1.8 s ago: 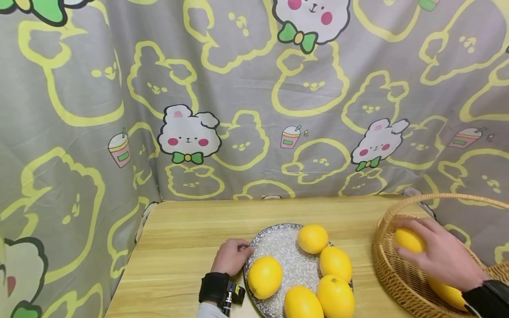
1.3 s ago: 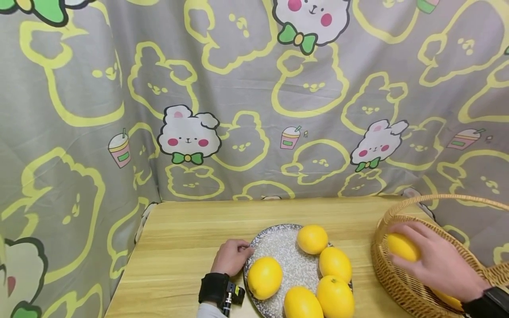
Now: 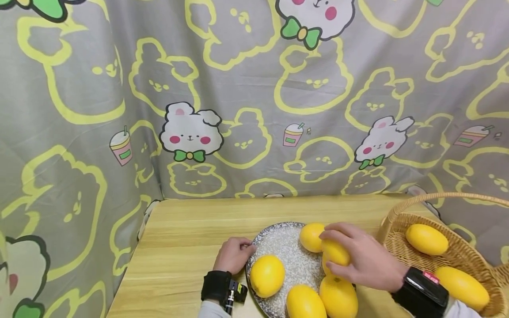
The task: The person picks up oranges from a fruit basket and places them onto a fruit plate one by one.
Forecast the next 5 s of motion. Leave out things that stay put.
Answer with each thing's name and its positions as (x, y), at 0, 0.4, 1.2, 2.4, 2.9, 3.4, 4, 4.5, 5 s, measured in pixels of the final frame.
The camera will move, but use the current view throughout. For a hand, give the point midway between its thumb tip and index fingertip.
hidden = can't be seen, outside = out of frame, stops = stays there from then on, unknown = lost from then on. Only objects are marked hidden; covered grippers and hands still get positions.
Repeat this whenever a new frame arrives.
yellow-orange citrus fruit: (336, 253) (316, 254) (303, 262) (301, 265) (301, 266) (301, 266) (302, 266) (306, 269) (306, 269)
right hand: (329, 253) (310, 259) (296, 263) (292, 266) (292, 268) (292, 267) (292, 268) (300, 264) (321, 256)

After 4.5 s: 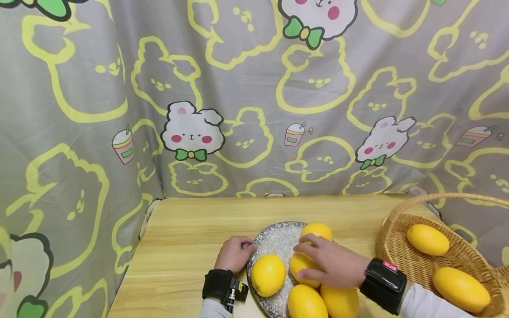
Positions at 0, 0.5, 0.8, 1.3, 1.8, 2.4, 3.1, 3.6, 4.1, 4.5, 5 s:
right hand: (301, 263) (322, 255) (345, 252) (375, 251) (391, 251) (411, 252) (424, 269) (430, 278) (432, 285) stops

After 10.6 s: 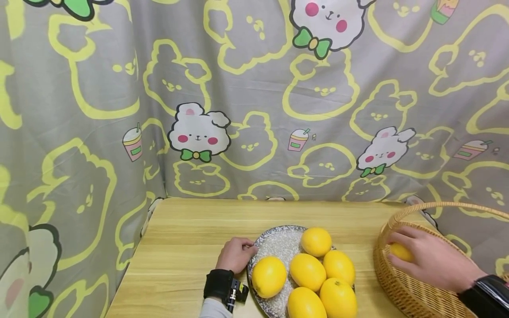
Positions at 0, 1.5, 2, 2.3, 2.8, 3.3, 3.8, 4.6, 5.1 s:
yellow-orange citrus fruit: (408, 253) (351, 240) (348, 241) (346, 241) (337, 241) (325, 240) (318, 242) (314, 243) (309, 240)
right hand: (390, 253) (338, 242) (336, 243) (334, 243) (325, 241) (314, 241) (310, 244) (304, 244) (297, 242)

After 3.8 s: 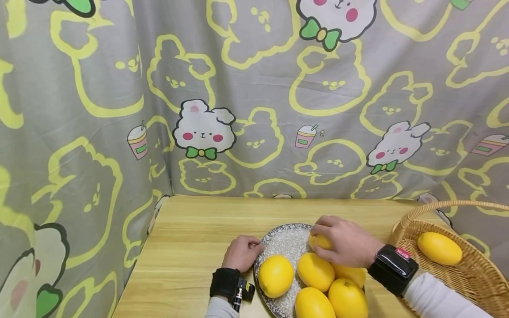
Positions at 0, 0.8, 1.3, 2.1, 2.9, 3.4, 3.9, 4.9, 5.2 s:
yellow-orange citrus fruit: (326, 242) (322, 243) (316, 240) (311, 236) (307, 234) (305, 236) (301, 237) (295, 241) (295, 241)
right hand: (318, 244) (312, 244) (304, 242) (299, 238) (296, 238) (294, 238) (291, 241) (286, 246) (286, 246)

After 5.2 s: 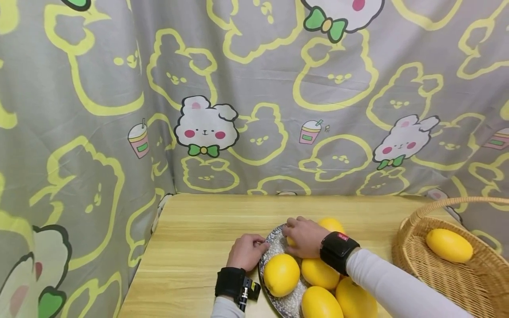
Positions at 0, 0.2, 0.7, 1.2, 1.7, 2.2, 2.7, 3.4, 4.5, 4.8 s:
right hand: (291, 245) (290, 245) (291, 245) (291, 245) (291, 245) (291, 245) (291, 245) (291, 241) (312, 235) (321, 234)

